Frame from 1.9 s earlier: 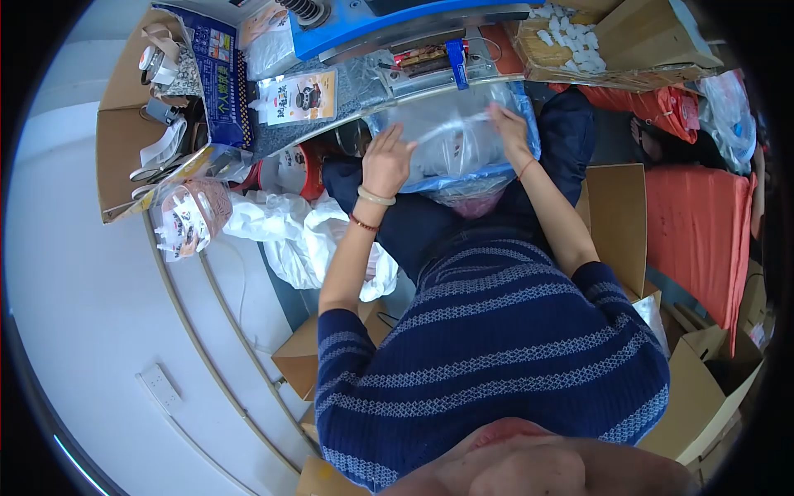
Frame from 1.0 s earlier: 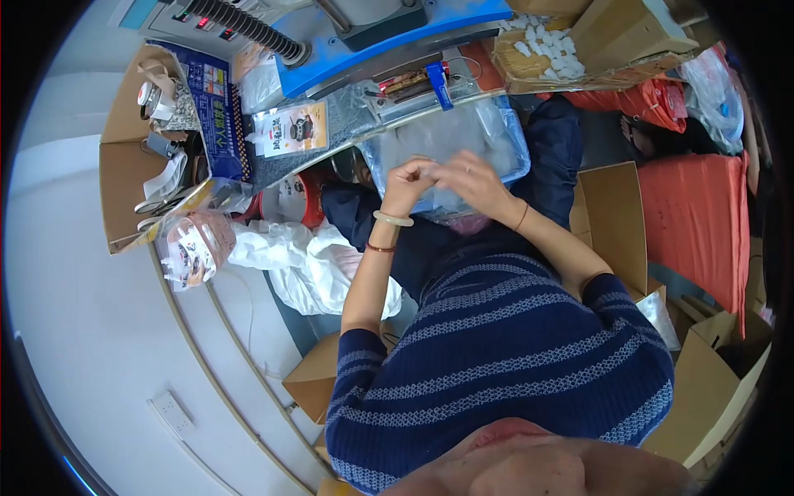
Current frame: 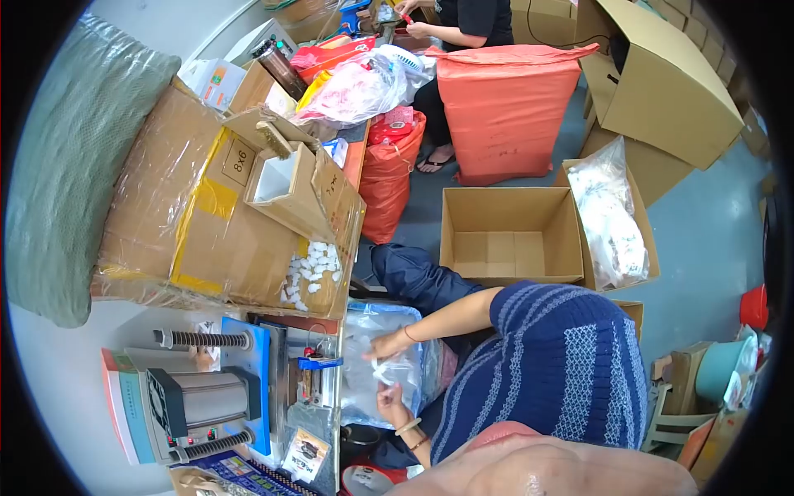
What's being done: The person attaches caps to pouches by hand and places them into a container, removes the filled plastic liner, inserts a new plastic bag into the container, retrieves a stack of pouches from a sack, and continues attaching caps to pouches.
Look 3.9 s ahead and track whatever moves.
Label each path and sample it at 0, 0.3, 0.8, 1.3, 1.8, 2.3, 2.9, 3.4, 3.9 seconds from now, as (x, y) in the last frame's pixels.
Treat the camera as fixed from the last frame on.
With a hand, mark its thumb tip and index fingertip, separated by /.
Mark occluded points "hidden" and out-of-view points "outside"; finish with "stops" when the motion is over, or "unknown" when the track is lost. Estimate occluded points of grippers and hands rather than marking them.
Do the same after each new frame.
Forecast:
filled clear plastic bag: (387, 362) (403, 361) (517, 330) (589, 203) (614, 223) (621, 244) (586, 216) (586, 216) hidden
clear plastic liner bag: hidden hidden (380, 354) (380, 354) (380, 354) (380, 354) (380, 354) (391, 357) (381, 379)
left hand: (399, 385)/(393, 393) (418, 394)/(415, 390) (366, 404)/(361, 398) (406, 378)/(402, 368) (408, 387)/(405, 379) (413, 397)/(407, 392) (383, 380)/(380, 380) (418, 377)/(414, 374) (356, 385)/(347, 388)
right hand: (363, 362)/(375, 362) (388, 386)/(387, 378) (448, 402)/(444, 400) (677, 117)/(661, 116) (631, 197)/(635, 191) (615, 230)/(628, 224) (548, 246)/(554, 245) (556, 219)/(557, 213) (423, 378)/(422, 373)

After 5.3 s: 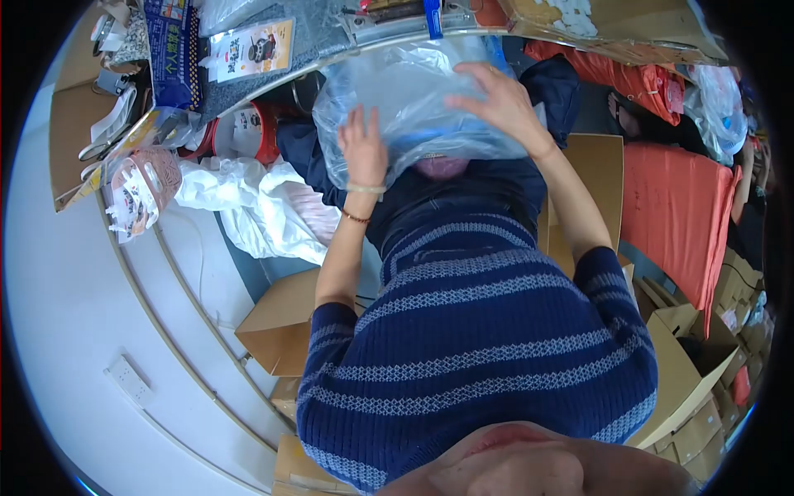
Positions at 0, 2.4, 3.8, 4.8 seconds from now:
clear plastic liner bag: (419, 109) (424, 95) (374, 86) (374, 86)
printed pouch with white spout: (251, 52) (251, 52) (291, 115) (420, 92)
left hand: (388, 136)/(373, 112) (294, 68)/(301, 64) (323, 74)/(311, 60) (302, 184)/(299, 183)
right hand: (457, 95)/(462, 71) (493, 14)/outside (325, 96)/(325, 89) (422, 80)/(423, 64)

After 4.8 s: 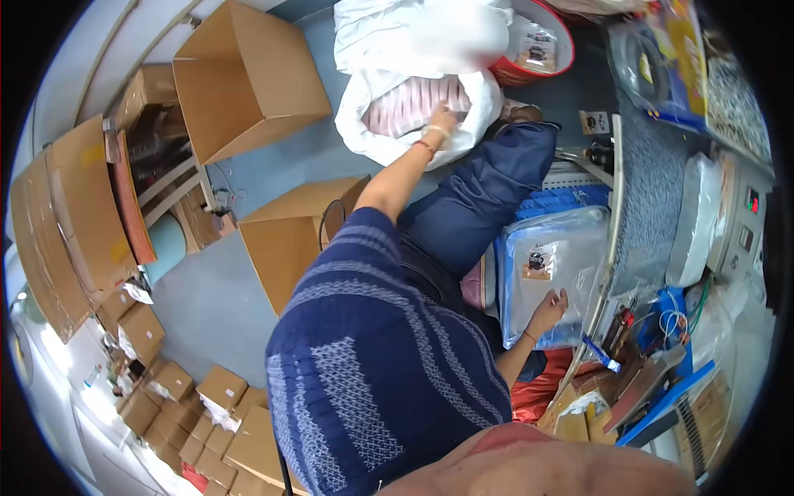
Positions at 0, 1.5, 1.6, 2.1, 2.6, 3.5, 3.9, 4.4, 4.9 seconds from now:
stack of printed pouches: (457, 105) (434, 100) (424, 119) (502, 186) (560, 347) (539, 373) (548, 363) (543, 359) (540, 372)
left hand: (454, 107)/(453, 101) (434, 126)/(424, 127) (426, 161)/(416, 159) (478, 220)/(462, 216) (518, 356)/(538, 337) (528, 410)/(546, 396) (550, 407)/(580, 395) (543, 393)/(547, 383) (542, 403)/(547, 395)
right hand: (552, 288)/(563, 287) (541, 232)/(546, 219) (500, 187)/(505, 175) (541, 216)/(524, 185) (547, 377)/(562, 352) (541, 363)/(551, 348) (544, 349)/(555, 329) (551, 356)/(559, 339) (554, 335)/(565, 314)

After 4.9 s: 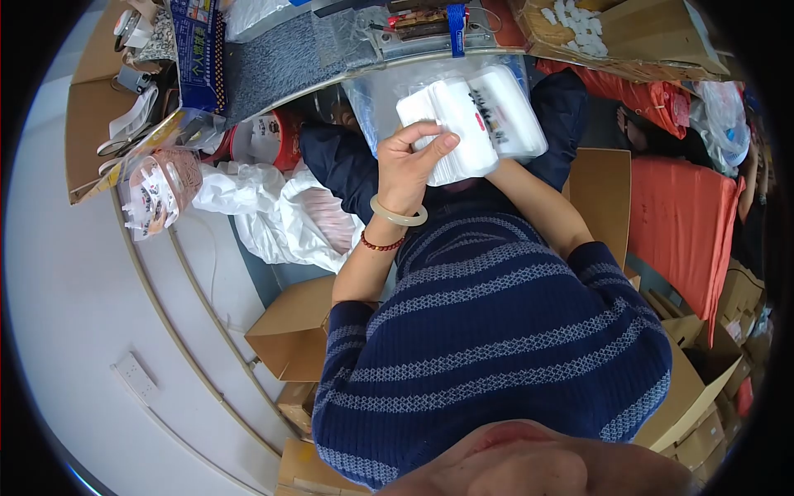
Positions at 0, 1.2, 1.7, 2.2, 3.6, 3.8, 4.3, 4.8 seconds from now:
stack of printed pouches: (471, 124) (440, 119) (403, 131) (391, 139) (350, 164) (361, 180) (414, 227) (420, 224)
left hand: (454, 140)/(447, 132) (427, 134)/(414, 125) (377, 157)/(363, 128) (365, 163)/(353, 148) (336, 194)/(338, 176) (332, 209)/(336, 183) (394, 246)/(384, 199) (405, 241)/(401, 218)
right hand: (451, 101)/(424, 95) (464, 102)/(438, 86) (424, 106)/(429, 83) (417, 114)/(425, 94) (354, 225)/(338, 196) (403, 124)/(397, 110) (434, 155)/(400, 201) (401, 222)/(397, 229)

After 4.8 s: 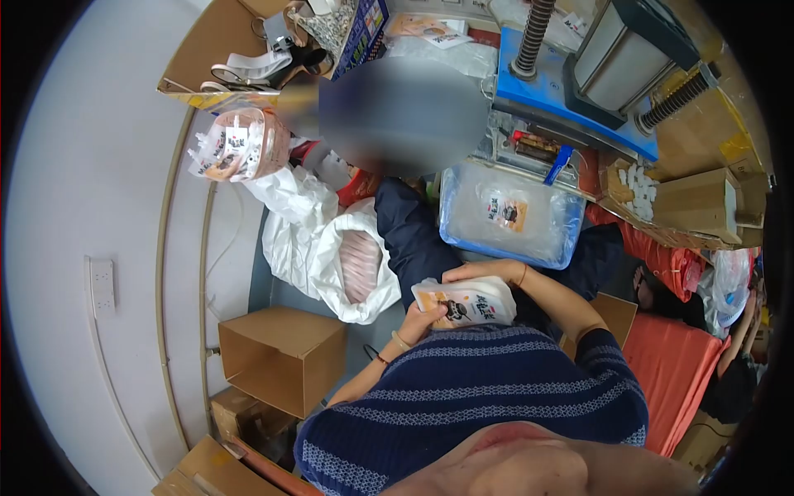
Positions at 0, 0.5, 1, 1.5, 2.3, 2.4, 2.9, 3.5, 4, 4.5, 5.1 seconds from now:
stack of printed pouches: (465, 304) (437, 249) (449, 88) (448, 87) (452, 87) (444, 90) (441, 81) (458, 98) stops
left hand: (446, 313)/(446, 293) (418, 270)/(417, 246) (441, 98)/(417, 77) (416, 54)/(387, 32) (428, 54)/(403, 36) (435, 113)/(394, 84) (433, 94)/(399, 55) (433, 106)/(428, 71) (529, 184)/(560, 170) (640, 479)/(630, 465) (466, 93)/(464, 61)
right hand: (456, 295)/(448, 300) (544, 246)/(548, 241) (499, 234)/(500, 230) (448, 123)/(445, 116) (450, 125)/(445, 116) (467, 124)/(470, 109) (455, 118)/(489, 100) (623, 216)/(627, 207) (745, 213)/(749, 205) (686, 209)/(690, 198) (624, 171)/(629, 166)

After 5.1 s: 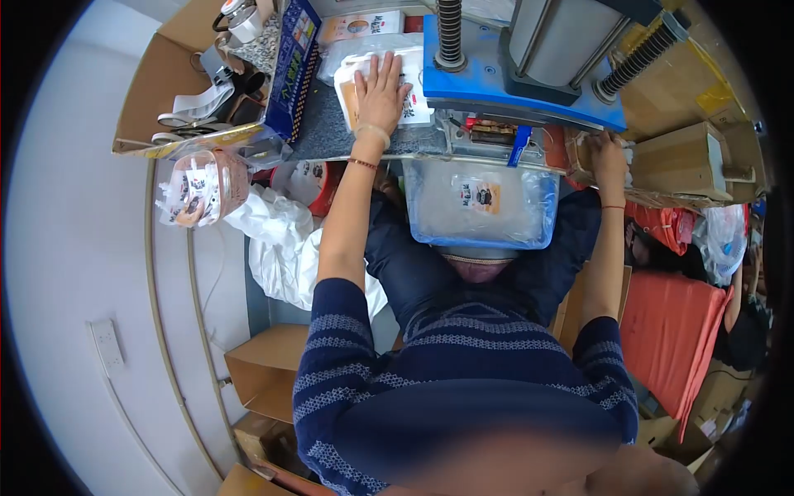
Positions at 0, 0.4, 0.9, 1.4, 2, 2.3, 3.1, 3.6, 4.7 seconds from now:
single printed pouch: hidden (384, 100) (433, 158) (495, 193) (500, 177) (499, 169) hidden hidden hidden
small white spout cap: hidden hidden (569, 167) (518, 180) hidden hidden hidden hidden hidden
left hand: (407, 89)/(398, 57) (416, 113)/(391, 85) (426, 167)/(429, 154) (482, 199)/(476, 200) (498, 156)/(502, 155) (445, 137)/(448, 139) (472, 190)/(476, 183) (494, 146)/(498, 151) (479, 201)/(483, 202)
right hand: (594, 138)/(598, 132) (592, 134)/(601, 125) (573, 172)/(573, 160) (529, 180)/(525, 165) (597, 151)/(600, 149) (589, 140)/(596, 134) (522, 174)/(518, 157) (582, 138)/(582, 125) (514, 183)/(514, 171)

